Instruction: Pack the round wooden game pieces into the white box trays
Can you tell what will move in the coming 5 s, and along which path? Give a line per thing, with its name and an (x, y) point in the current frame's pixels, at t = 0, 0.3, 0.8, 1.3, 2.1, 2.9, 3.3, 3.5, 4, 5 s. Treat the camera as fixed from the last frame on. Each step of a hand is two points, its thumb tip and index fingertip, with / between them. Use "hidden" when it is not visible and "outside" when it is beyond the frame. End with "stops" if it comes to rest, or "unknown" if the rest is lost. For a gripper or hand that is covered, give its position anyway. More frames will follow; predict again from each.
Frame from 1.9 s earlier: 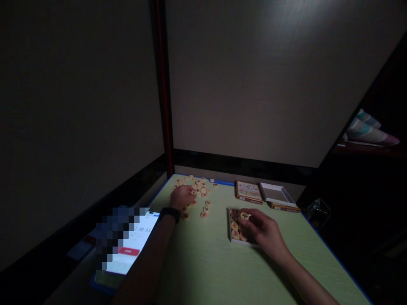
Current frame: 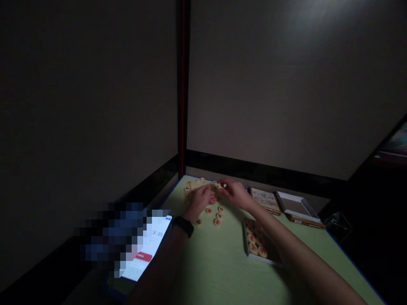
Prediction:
round wooden game piece: (223, 186) (238, 209) hidden hidden hidden hidden hidden hidden hidden hidden
round wooden game piece: hidden hidden (237, 221) (235, 219) (246, 224) (261, 227) (261, 227) (262, 226) hidden hidden
left hand: (209, 188)/(214, 188) (230, 199)/(239, 207) (244, 223)/(242, 219) (244, 227)/(242, 218) (255, 231)/(253, 224) (239, 224)/(240, 224) (240, 226)/(241, 228) (234, 220)/(235, 221) (190, 197)/(189, 200) (188, 218)/(190, 215)
right hand: (220, 191)/(216, 186) (241, 214)/(233, 206) (271, 231)/(261, 229) (270, 231)/(260, 229) (254, 233)/(247, 221) (264, 230)/(260, 226) (265, 230)/(260, 224) (266, 231)/(260, 222) (271, 228)/(262, 220) (271, 224)/(264, 223)

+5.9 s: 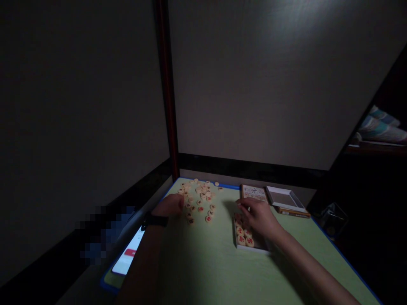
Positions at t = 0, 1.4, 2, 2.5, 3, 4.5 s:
left hand: (176, 212)/(180, 211) (179, 203)/(184, 203) (178, 204)/(183, 202) (180, 210)/(182, 206) unknown
right hand: (239, 206)/(233, 206) (197, 199)/(190, 199) (194, 202)/(191, 203) (193, 196)/(190, 197) (195, 194)/(190, 195) (191, 197)/(186, 199)

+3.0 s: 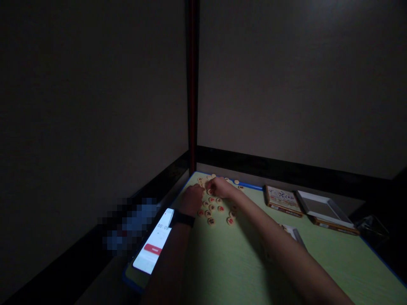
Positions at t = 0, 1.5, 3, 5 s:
right hand: (214, 192)/(207, 191) (209, 194)/(203, 195) (221, 188)/(218, 188) (220, 185)/(215, 188)

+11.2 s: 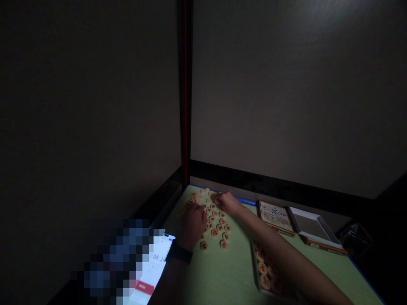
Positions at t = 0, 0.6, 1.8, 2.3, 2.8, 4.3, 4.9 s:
round wooden game piece: hidden hidden hidden hidden (245, 201) (272, 248) (275, 252)
round wooden game piece: hidden hidden (208, 207) (206, 209) (212, 209) (262, 241) (273, 248)
left hand: (202, 212)/(204, 214) (202, 212)/(204, 214) (209, 210)/(211, 201) (206, 212)/(208, 208) (211, 213)/(213, 206) (259, 246)/(263, 236) (275, 254)/(277, 245)
right hand: (221, 206)/(216, 208) (224, 209)/(220, 214) (209, 203)/(206, 199) (221, 197)/(216, 195) (249, 203)/(242, 201) (287, 256)/(285, 257) (283, 258)/(268, 245)

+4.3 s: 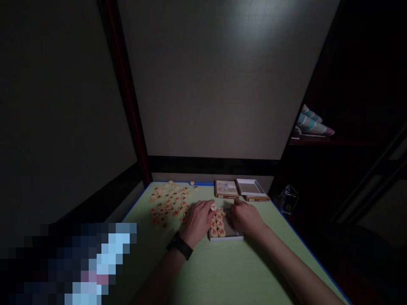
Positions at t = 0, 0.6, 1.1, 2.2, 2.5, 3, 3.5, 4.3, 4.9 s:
round wooden game piece: (214, 207) (220, 208) (230, 212) stops
left hand: (212, 211)/(215, 203) (222, 212)/(224, 206) (213, 212)/(217, 212) (213, 212)/(217, 212) (205, 206)/(210, 202) (163, 192)/(168, 193) (157, 195)/(164, 195) (164, 190)/(164, 197) (164, 212)/(165, 211)
right hand: (233, 213)/(233, 215) (226, 212)/(216, 207) (234, 213)/(232, 218) (232, 212)/(229, 213) (235, 207)/(229, 201) (237, 204)/(231, 203) stops

